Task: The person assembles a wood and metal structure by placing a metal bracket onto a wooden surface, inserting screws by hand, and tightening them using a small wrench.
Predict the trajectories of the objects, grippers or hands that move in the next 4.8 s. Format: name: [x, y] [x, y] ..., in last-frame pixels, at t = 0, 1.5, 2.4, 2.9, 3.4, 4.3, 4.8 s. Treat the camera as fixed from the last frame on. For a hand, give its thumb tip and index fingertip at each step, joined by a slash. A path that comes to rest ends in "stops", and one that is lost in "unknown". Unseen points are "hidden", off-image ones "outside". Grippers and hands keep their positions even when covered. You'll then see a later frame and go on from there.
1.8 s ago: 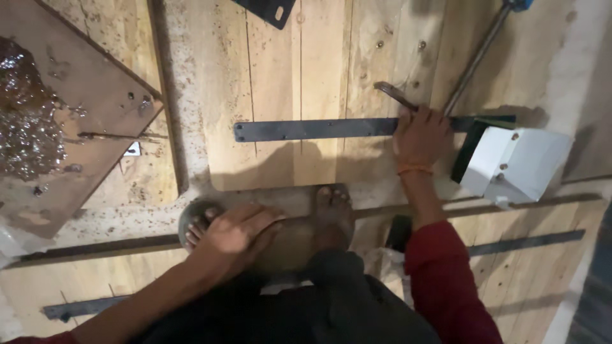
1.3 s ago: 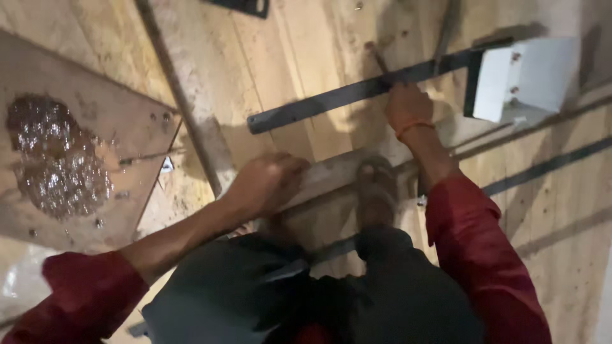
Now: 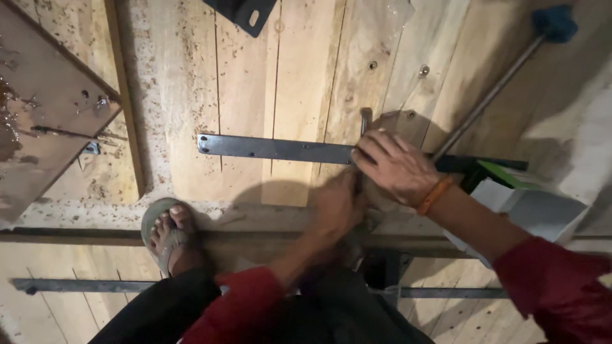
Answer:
large metal hex key wrench: [363, 148] [376, 58] [428, 100] [400, 134] [370, 149] [357, 145] [328, 138]
left hand: [361, 195]/[351, 179] [347, 71]/[349, 50] [396, 115]/[416, 85] [354, 200]/[366, 177] [364, 211]/[364, 186] [354, 194]/[343, 180] [312, 173]/[312, 164]
right hand: [372, 170]/[360, 149] [378, 71]/[367, 22] [407, 111]/[440, 90] [401, 147]/[419, 150] [363, 173]/[370, 186] [351, 161]/[351, 155] [319, 152]/[331, 143]

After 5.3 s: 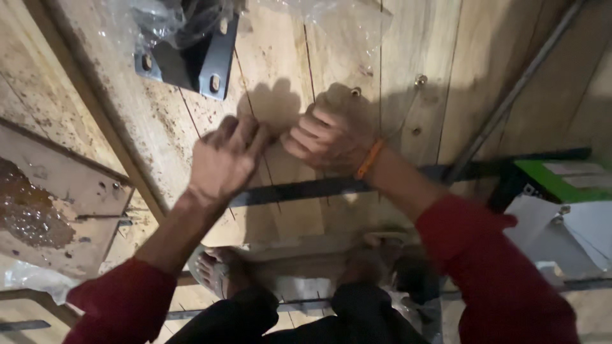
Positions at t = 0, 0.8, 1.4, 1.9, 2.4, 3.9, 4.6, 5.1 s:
large metal hex key wrench: [292, 137] [325, 99] [339, 186] [396, 130] [383, 100] [373, 130] [337, 140] [282, 116]
left hand: [256, 143]/[263, 126] [311, 93]/[313, 79] [307, 210]/[304, 201] [350, 227]/[356, 207] [323, 156]/[325, 145] [393, 203]/[383, 177] [337, 191]/[327, 166] [259, 133]/[255, 124]
right hand: [294, 143]/[293, 135] [325, 116]/[332, 97] [343, 191]/[337, 179] [398, 136]/[397, 120] [386, 104]/[378, 92] [371, 163]/[383, 164] [347, 174]/[334, 169] [284, 122]/[270, 112]

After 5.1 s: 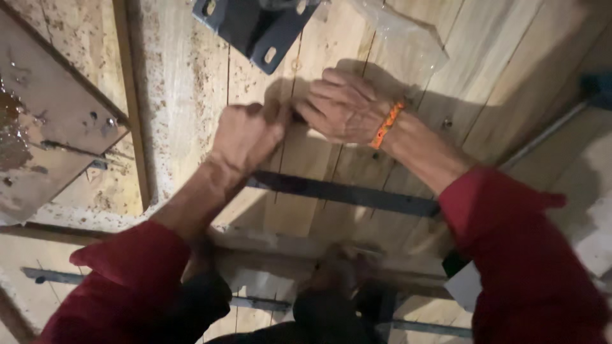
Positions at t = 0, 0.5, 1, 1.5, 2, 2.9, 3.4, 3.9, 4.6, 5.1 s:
large metal hex key wrench: [311, 111] [375, 25] [377, 62] [419, 39] [454, 103] [381, 146] [372, 149] [372, 140] [316, 107] [363, 14]
left hand: [280, 119]/[279, 109] [383, 117]/[364, 89] [400, 102]/[364, 62] [399, 92]/[402, 40] [420, 116]/[447, 84] [334, 220]/[339, 197] [356, 205]/[355, 188] [344, 195]/[347, 175] [294, 112]/[305, 99] [314, 36]/[331, 21]
right hand: [313, 116]/[304, 103] [365, 35]/[354, 21] [391, 60]/[360, 35] [420, 57]/[426, 12] [436, 120]/[481, 93] [370, 183]/[388, 154] [363, 177]/[375, 140] [364, 178]/[360, 156] [327, 110]/[330, 107] [361, 47]/[359, 25]

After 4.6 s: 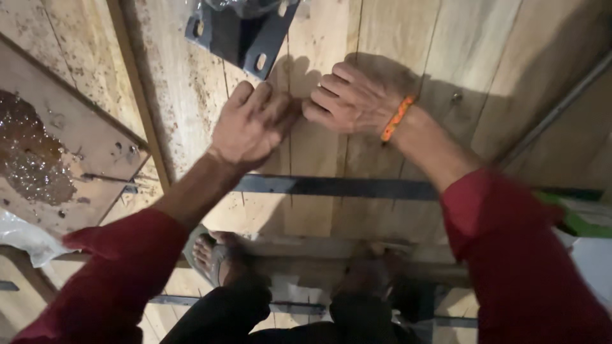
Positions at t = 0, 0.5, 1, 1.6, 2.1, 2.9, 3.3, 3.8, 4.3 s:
large metal hex key wrench: [308, 107] [343, 9] [367, 45] [371, 54] [441, 56] [419, 126] [415, 121] [405, 135] [392, 144]
left hand: [288, 115]/[296, 101] [296, 39]/[311, 22] [355, 88]/[348, 58] [397, 81]/[366, 53] [399, 89]/[424, 61] [348, 208]/[363, 191] [342, 214]/[354, 196] [342, 212]/[354, 192] [390, 202]/[385, 184]
right hand: [319, 109]/[322, 105] [349, 42]/[342, 20] [382, 72]/[362, 36] [376, 69]/[345, 43] [433, 78]/[457, 33] [410, 137]/[435, 138] [415, 139]/[423, 149] [397, 144]/[411, 143] [389, 158]/[397, 151]

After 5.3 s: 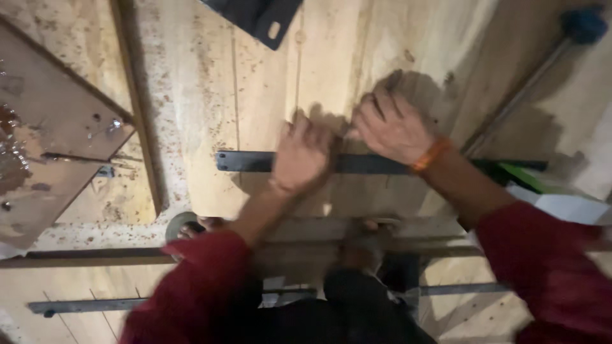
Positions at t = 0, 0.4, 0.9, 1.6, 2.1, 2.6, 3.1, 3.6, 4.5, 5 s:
large metal hex key wrench: [356, 129] [334, 105] [333, 55] [338, 36] outside [389, 18] [366, 104] [404, 169] [445, 133] [470, 112]
blue-headed hammer with metal handle: [521, 91] [521, 91] [521, 91] [521, 91] [521, 91] [521, 91] [521, 91] [521, 91] [525, 115] [527, 105]
left hand: [332, 145]/[327, 130] [322, 135]/[322, 117] [301, 52]/[318, 41] [336, 60]/[325, 27] outside [330, 63]/[331, 34] [346, 120]/[348, 78] [383, 204]/[379, 189] [356, 205]/[359, 193] [359, 206]/[361, 192]
right hand: [356, 131]/[362, 114] [344, 108]/[355, 105] [335, 63]/[351, 53] [355, 50]/[351, 42] [388, 19]/outside [383, 36]/[391, 30] [383, 112]/[374, 101] [415, 176]/[424, 155] [521, 139]/[527, 128] [476, 124]/[477, 108]

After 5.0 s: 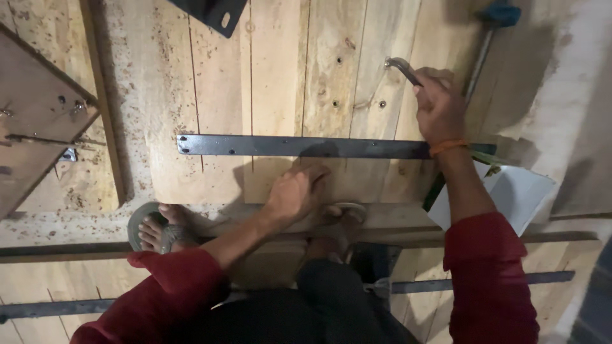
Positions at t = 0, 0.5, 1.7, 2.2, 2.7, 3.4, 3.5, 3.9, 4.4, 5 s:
large metal hex key wrench: [411, 77] [401, 86] [377, 88] [331, 60] [358, 37] [391, 9] [391, 14] [433, 36] [407, 95] [388, 92]
left hand: [323, 182]/[325, 171] [322, 195]/[323, 177] [351, 138]/[352, 126] [307, 66]/[311, 51] outside [331, 68]/[340, 47] [329, 69]/[341, 49] [341, 95]/[346, 83] [319, 170]/[335, 138] [369, 153]/[366, 124]
right hand: [418, 88]/[417, 73] [400, 100]/[402, 83] [370, 112]/[373, 98] [331, 68]/[337, 49] outside [402, 25]/outside [403, 28]/outside [428, 55]/[457, 16] [407, 119]/[421, 104] [381, 117]/[395, 84]

